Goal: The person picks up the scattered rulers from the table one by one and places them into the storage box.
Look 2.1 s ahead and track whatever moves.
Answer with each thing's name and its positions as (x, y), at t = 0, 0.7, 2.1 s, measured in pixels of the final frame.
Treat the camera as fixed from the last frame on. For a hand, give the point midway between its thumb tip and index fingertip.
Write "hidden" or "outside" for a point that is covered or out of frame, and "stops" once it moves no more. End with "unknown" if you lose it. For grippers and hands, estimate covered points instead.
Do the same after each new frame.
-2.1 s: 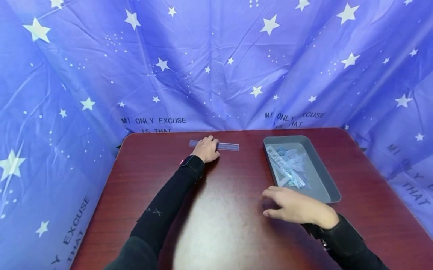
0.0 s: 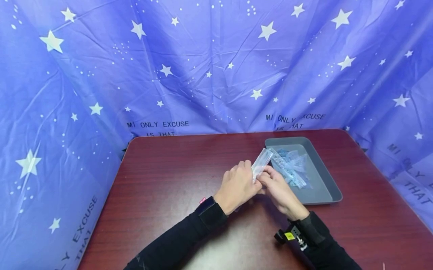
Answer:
clear plastic straight ruler: (254, 173) (265, 175) (289, 166)
left hand: (256, 178) (259, 176) (235, 182)
right hand: (259, 175) (270, 166) (295, 159)

